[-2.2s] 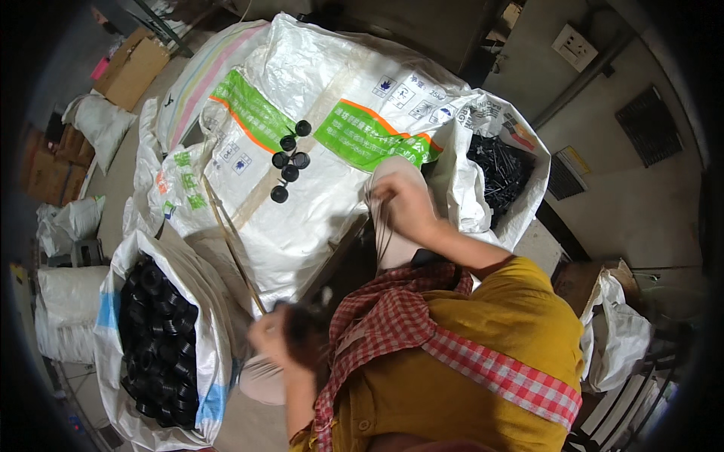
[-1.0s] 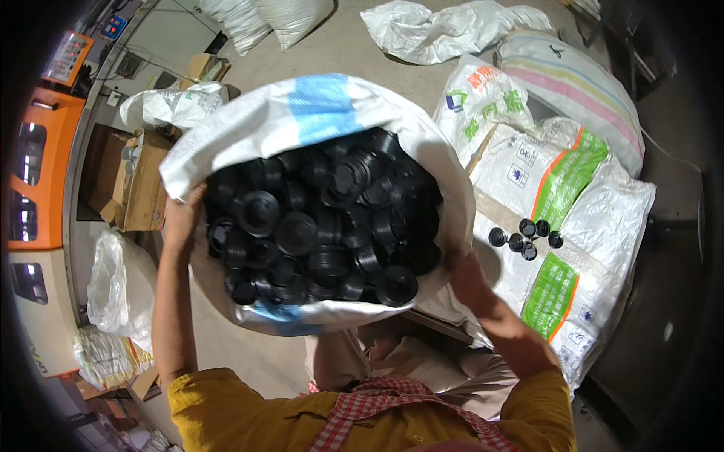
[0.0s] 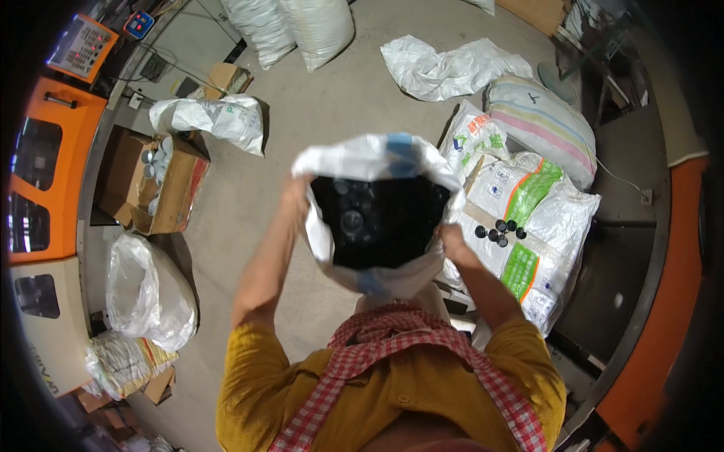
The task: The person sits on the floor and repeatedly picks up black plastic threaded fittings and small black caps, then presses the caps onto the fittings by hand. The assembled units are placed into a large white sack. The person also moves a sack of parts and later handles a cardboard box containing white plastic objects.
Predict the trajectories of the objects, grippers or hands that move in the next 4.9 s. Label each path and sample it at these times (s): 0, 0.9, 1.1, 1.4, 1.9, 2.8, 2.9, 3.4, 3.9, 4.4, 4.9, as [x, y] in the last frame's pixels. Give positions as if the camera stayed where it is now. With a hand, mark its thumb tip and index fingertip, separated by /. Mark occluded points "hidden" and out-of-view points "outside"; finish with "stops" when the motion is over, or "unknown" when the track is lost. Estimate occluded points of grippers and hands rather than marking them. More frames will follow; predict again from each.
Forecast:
white woven sack with blue stripe, holding black fittings: [377, 215] [379, 215] [388, 217] [408, 209] [281, 87] [281, 87] [281, 87] [281, 87] [281, 87] [281, 87] hidden
worn taped cardboard box: [167, 184] [167, 184] [167, 184] [167, 184] [167, 184] [167, 184] [167, 184] [167, 184] [175, 184] [155, 189] [115, 203]
left hand: [314, 180]/[313, 176] [299, 187]/[294, 180] [320, 207]/[311, 201] [289, 257]/[286, 257] [229, 305]/[231, 303] [168, 259]/[171, 259] [169, 249]/[172, 250] [164, 219]/[170, 230] [180, 220]/[183, 223] [157, 223]/[161, 225] [127, 239]/[130, 237]
right hand: [431, 234]/[433, 231] [443, 242]/[443, 233] [449, 242]/[449, 231] [470, 204]/[487, 191] [281, 194]/[279, 192] [162, 162]/[165, 162] [168, 156]/[172, 156] [183, 126]/[183, 121] [191, 120]/[194, 115] [170, 130]/[175, 126] [116, 131]/[120, 128]

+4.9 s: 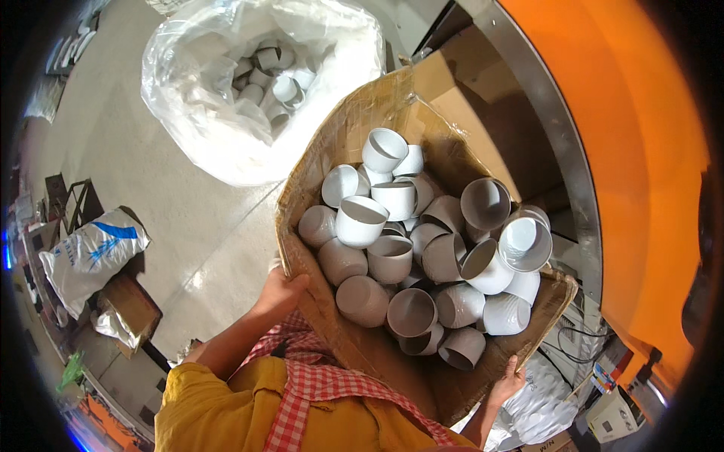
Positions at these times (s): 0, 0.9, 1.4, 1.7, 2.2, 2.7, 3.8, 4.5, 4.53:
worn taped cardboard box: [419, 249] [329, 157] [199, 64] [173, 50] [118, 43] [129, 50] [184, 19] [184, 44] [183, 43]
large clear plastic bag: [262, 88] [262, 88] [262, 88] [244, 74] [208, 60] [231, 71] [276, 76] stops
left hand: [303, 277]/[308, 271] [257, 164]/[260, 165] [206, 109]/[187, 86] [194, 89]/[192, 77] [162, 45]/[159, 41] [184, 109]/[181, 99] [143, 57]/[148, 58] [114, 104]/[118, 102] [114, 105]/[117, 104]
right hand: [513, 358]/[510, 356] [575, 286]/[606, 245] [300, 59]/[402, 31] outside unknown

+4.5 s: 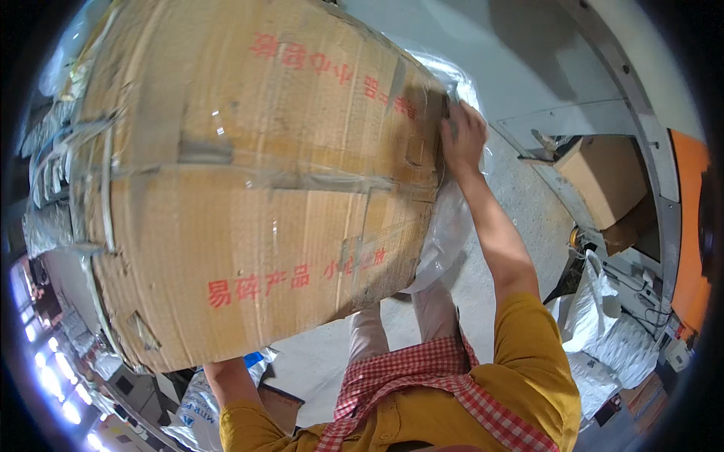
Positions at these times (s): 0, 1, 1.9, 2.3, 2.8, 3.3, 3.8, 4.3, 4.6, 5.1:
worn taped cardboard box: [260, 181] [256, 210] [255, 199] [223, 150] [535, 58] [542, 253] [520, 198] [498, 147] [491, 167] [489, 174]
light grey plastic cup: hidden hidden hidden hidden [370, 342] [370, 342] [370, 342] [370, 342] [390, 331] [521, 274]
left hand: [200, 296]/[200, 289] [204, 311]/[203, 303] [186, 255]/[187, 244] [144, 207]/[146, 195] unknown
right hand: [438, 124]/[457, 101] [491, 40]/[492, 69] [599, 133]/[577, 148] [554, 214]/[530, 213] [486, 351]/[490, 318] [505, 283]/[490, 277] [421, 281]/[416, 276] [311, 315]/[308, 330] [327, 311]/[321, 327] [459, 240]/[466, 246]

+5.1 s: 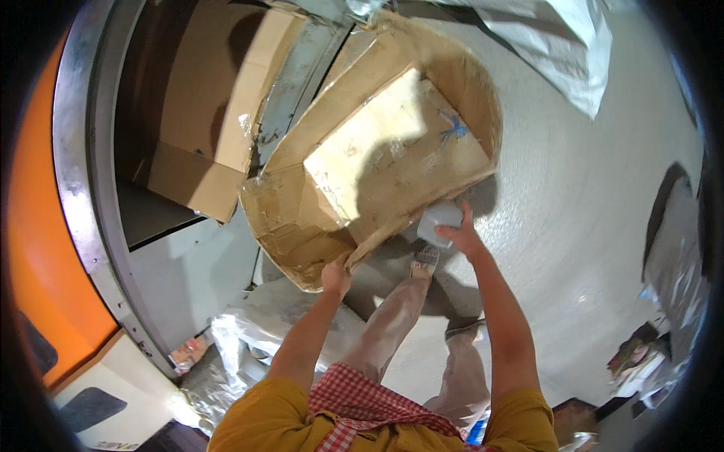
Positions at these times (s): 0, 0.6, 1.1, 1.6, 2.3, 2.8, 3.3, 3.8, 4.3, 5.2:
worn taped cardboard box: [368, 153] [330, 118] [341, 118] [316, 139] stops
large clear plastic bag: [277, 333] [277, 333] [277, 333] [277, 333] [277, 333] [277, 333] [277, 333] [308, 357] [243, 434] [261, 378]
light grey plastic cup: [440, 223] [355, 110] [356, 114] [242, 303] [249, 365] [224, 421] hidden hidden hidden hidden
left hand: [347, 265]/[349, 253] [348, 206]/[347, 193] [352, 212]/[339, 191] [411, 336]/[404, 322] [382, 392]/[386, 384] [411, 419]/[421, 411] [396, 413]/[406, 413] [341, 423]/[353, 421] outside [317, 445]/[322, 443]
right hand: [436, 229]/[464, 199] [398, 123]/[423, 109] [422, 155]/[449, 132] [445, 236]/[477, 196] [324, 317]/[329, 226] [243, 391]/[252, 356] [259, 339]/[243, 306] [261, 301]/[252, 282] [152, 391]/[150, 383] [179, 353]/[163, 327]

